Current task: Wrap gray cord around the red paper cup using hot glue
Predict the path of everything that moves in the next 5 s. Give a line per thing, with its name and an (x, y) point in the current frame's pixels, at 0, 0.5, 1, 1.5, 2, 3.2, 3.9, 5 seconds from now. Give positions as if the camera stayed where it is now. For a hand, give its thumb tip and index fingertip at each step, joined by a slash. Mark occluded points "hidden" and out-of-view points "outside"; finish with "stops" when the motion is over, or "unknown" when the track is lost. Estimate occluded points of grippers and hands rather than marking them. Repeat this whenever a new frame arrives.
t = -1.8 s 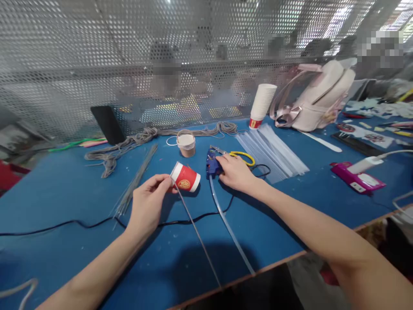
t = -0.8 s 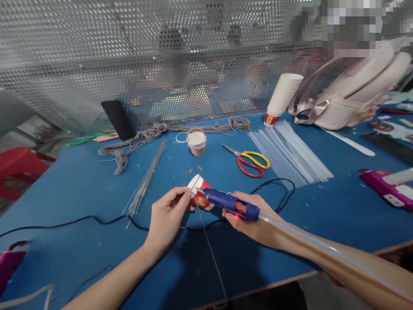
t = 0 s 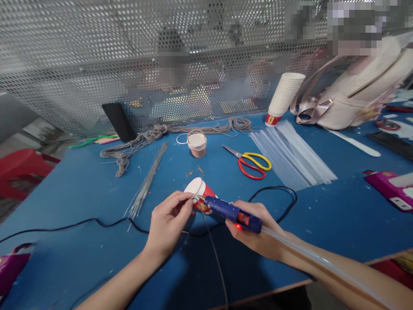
blue hot glue gun: (233, 214) (232, 217) (232, 219) (231, 222) (232, 222) (234, 221) (232, 224) (239, 218)
right hand: (229, 223)/(237, 228) (229, 226)/(231, 229) (230, 228)/(233, 232) (230, 230)/(234, 234) (231, 230)/(235, 234) (232, 230)/(235, 232) (231, 232)/(237, 238) (235, 226)/(242, 233)

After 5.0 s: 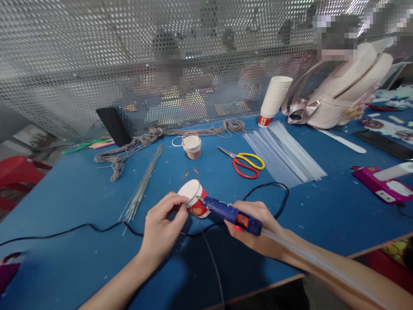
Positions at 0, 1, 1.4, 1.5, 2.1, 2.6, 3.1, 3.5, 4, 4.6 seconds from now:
blue hot glue gun: (233, 216) (234, 212) (234, 212) (234, 215) (236, 209) (236, 209) (241, 196) (228, 188) (224, 192) (232, 188)
gray cord strand: (212, 256) (213, 256) (212, 256) (212, 256) (212, 257) (212, 257) (211, 258) (211, 258) (211, 258) (227, 258)
right hand: (229, 224)/(237, 231) (230, 219)/(240, 228) (229, 218)/(240, 227) (230, 222)/(242, 229) (230, 217)/(243, 224) (230, 217)/(245, 223) (235, 203)/(237, 203) (237, 194)/(232, 187) (236, 198)/(227, 189) (198, 221)/(198, 215)

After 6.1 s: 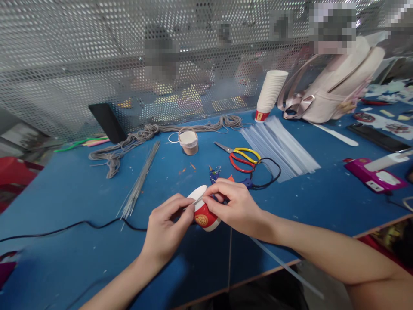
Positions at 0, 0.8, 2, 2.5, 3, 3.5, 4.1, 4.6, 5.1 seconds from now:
red paper cup: (205, 209) (205, 213) (204, 215) (203, 214) (200, 207) (180, 188) (183, 194) stops
gray cord strand: (230, 245) (231, 246) (230, 247) (230, 246) (230, 245) (219, 238) (216, 232) stops
left hand: (192, 205)/(199, 210) (193, 204)/(200, 209) (192, 206)/(201, 210) (193, 207)/(200, 211) (192, 207)/(200, 212) (172, 190)/(181, 189) (175, 189)/(177, 194) (173, 190)/(175, 196) (177, 191)/(179, 196)
right hand: (207, 198)/(206, 203) (206, 200)/(205, 204) (207, 201)/(207, 207) (206, 203)/(207, 207) (205, 204)/(196, 199) (184, 185)/(181, 187) (180, 188)/(174, 186) (184, 185)/(185, 189) (184, 187)/(187, 189)

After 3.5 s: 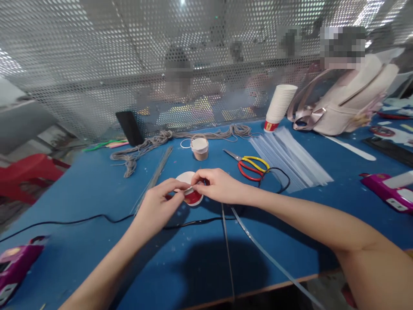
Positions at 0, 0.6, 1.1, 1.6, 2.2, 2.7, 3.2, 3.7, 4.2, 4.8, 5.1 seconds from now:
red paper cup: (191, 189) (194, 196) (193, 196) (195, 197) (195, 194) (194, 192) (192, 183) (197, 185) (195, 188) (198, 189) (200, 189)
blue hot glue gun: (238, 184) (238, 184) (238, 184) (238, 184) (238, 184) (238, 184) (238, 184) (229, 193) (239, 184) (232, 202) (231, 205)
gray cord strand: (226, 241) (224, 236) (224, 235) (225, 235) (225, 235) (225, 238) (203, 240) (209, 242) (204, 242) (209, 242) (210, 243)
left hand: (185, 190)/(192, 191) (187, 190)/(188, 196) (185, 191)/(186, 197) (188, 192)/(190, 197) (187, 192)/(188, 198) (187, 190)/(187, 196) (182, 185)/(184, 190) (187, 186)/(188, 190) (183, 191)/(186, 196) (191, 194)/(194, 199) (192, 195)/(195, 199)
right hand: (195, 187)/(192, 189) (191, 189)/(186, 187) (194, 187)/(195, 191) (195, 189)/(197, 191) (194, 190)/(197, 192) (193, 189)/(196, 191) (223, 210)/(218, 211) (235, 196)/(220, 184) (230, 199)/(225, 177) (227, 215)/(233, 215) (226, 215)/(232, 215)

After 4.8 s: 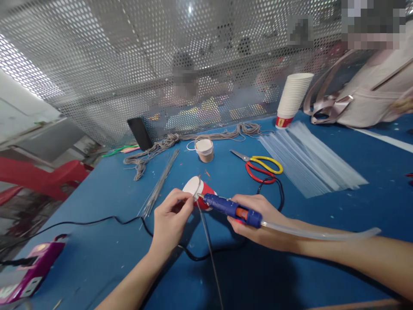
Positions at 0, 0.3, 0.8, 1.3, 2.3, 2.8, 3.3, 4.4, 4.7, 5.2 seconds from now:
blue hot glue gun: (233, 209) (232, 212) (231, 215) (232, 213) (235, 209) (236, 209) (237, 208) (237, 207) (241, 203) (234, 198)
left hand: (193, 198)/(196, 203) (194, 199)/(197, 204) (193, 199)/(197, 204) (195, 199)/(198, 204) (194, 199)/(197, 205) (194, 200)/(198, 205) (192, 201)/(197, 206) (193, 200)/(197, 206) (186, 197)/(190, 203) (184, 197)/(188, 203)
right hand: (231, 222)/(238, 223) (231, 222)/(236, 223) (230, 224)/(236, 226) (230, 223)/(238, 225) (231, 219)/(238, 221) (232, 219)/(240, 220) (233, 217)/(244, 219) (233, 216)/(242, 220) (240, 208)/(241, 207) (247, 204)/(238, 197)

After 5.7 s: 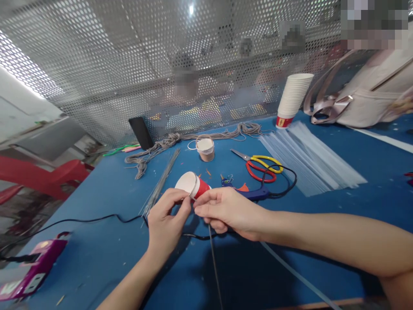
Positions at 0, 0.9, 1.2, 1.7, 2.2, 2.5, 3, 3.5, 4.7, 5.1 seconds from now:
red paper cup: (194, 187) (200, 196) (200, 197) (201, 199) (201, 201) (203, 205) (205, 206) (202, 202) (204, 210) (204, 207)
gray cord strand: (214, 255) (224, 249) (225, 249) (224, 250) (224, 252) (225, 252) stops
left hand: (188, 198)/(192, 202) (191, 201)/(197, 203) (191, 201)/(197, 203) (191, 202)/(197, 206) (192, 202)/(197, 207) (192, 202)/(197, 209) (193, 201)/(197, 209) (195, 202)/(200, 201) (192, 201)/(196, 204) (189, 202)/(196, 204)
right hand: (194, 211)/(195, 213) (204, 195)/(204, 197) (203, 195)/(204, 197) (203, 197)/(206, 198) (204, 202)/(203, 202) (204, 199)/(206, 200) (205, 200)/(198, 199) (203, 202)/(198, 205) (206, 199)/(206, 202) (206, 198)/(206, 202)

